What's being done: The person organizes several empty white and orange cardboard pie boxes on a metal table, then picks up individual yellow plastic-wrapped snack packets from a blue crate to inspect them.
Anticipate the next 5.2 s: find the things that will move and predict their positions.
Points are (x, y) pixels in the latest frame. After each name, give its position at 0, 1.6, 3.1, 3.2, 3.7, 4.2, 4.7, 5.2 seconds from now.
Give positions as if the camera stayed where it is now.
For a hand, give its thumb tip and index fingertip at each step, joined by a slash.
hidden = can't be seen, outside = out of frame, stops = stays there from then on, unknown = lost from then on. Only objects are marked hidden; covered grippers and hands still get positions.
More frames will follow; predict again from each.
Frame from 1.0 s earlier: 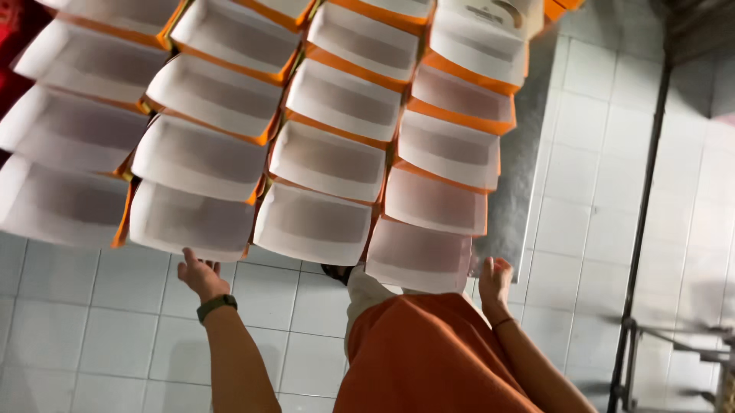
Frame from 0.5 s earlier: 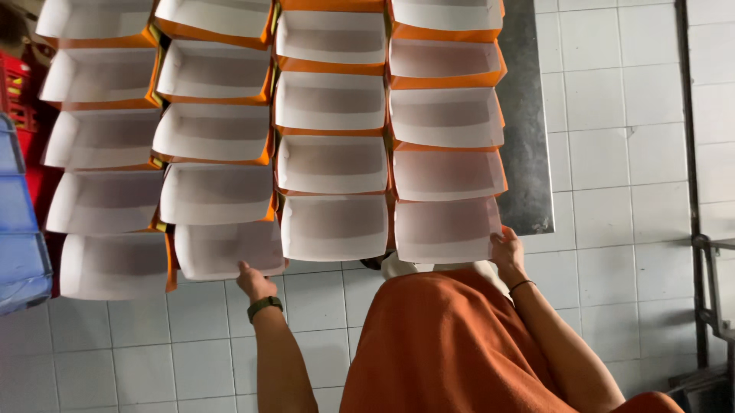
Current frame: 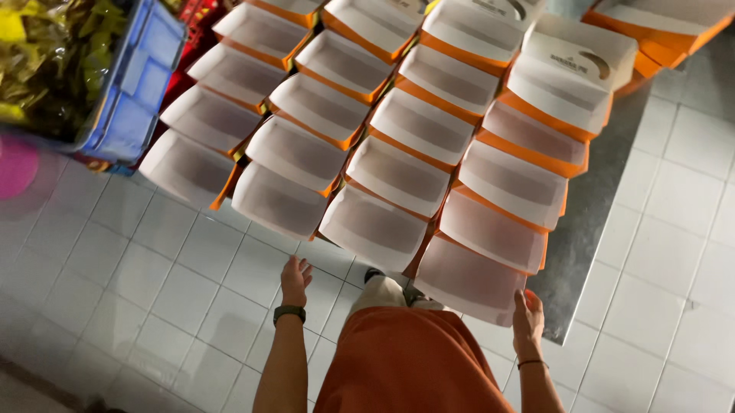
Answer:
white and orange cardboard pie box: (469, 281) (494, 280) (494, 280) (494, 280) (494, 280) (494, 280) hidden hidden
left hand: (293, 260)/(297, 260) (266, 169)/(250, 134) (222, 314)/(215, 310) (220, 310)/(215, 306) (202, 274)/(208, 272) (165, 280)/(174, 277) (79, 257)/(84, 251) outside

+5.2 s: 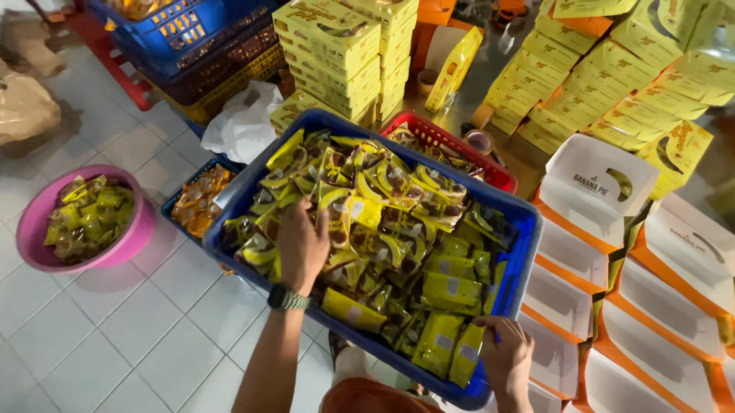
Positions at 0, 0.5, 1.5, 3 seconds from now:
yellow wrapped snack packet: hidden hidden (336, 229) (364, 290)
yellow wrapped snack packet: hidden hidden (382, 255) (374, 308)
left hand: (327, 221)/(308, 209) (343, 211)/(332, 199) (323, 214)/(337, 226) (363, 309)/(385, 283)
right hand: (492, 338)/(476, 330) (383, 265)/(388, 254) (406, 227)/(396, 238) (350, 328)/(387, 282)

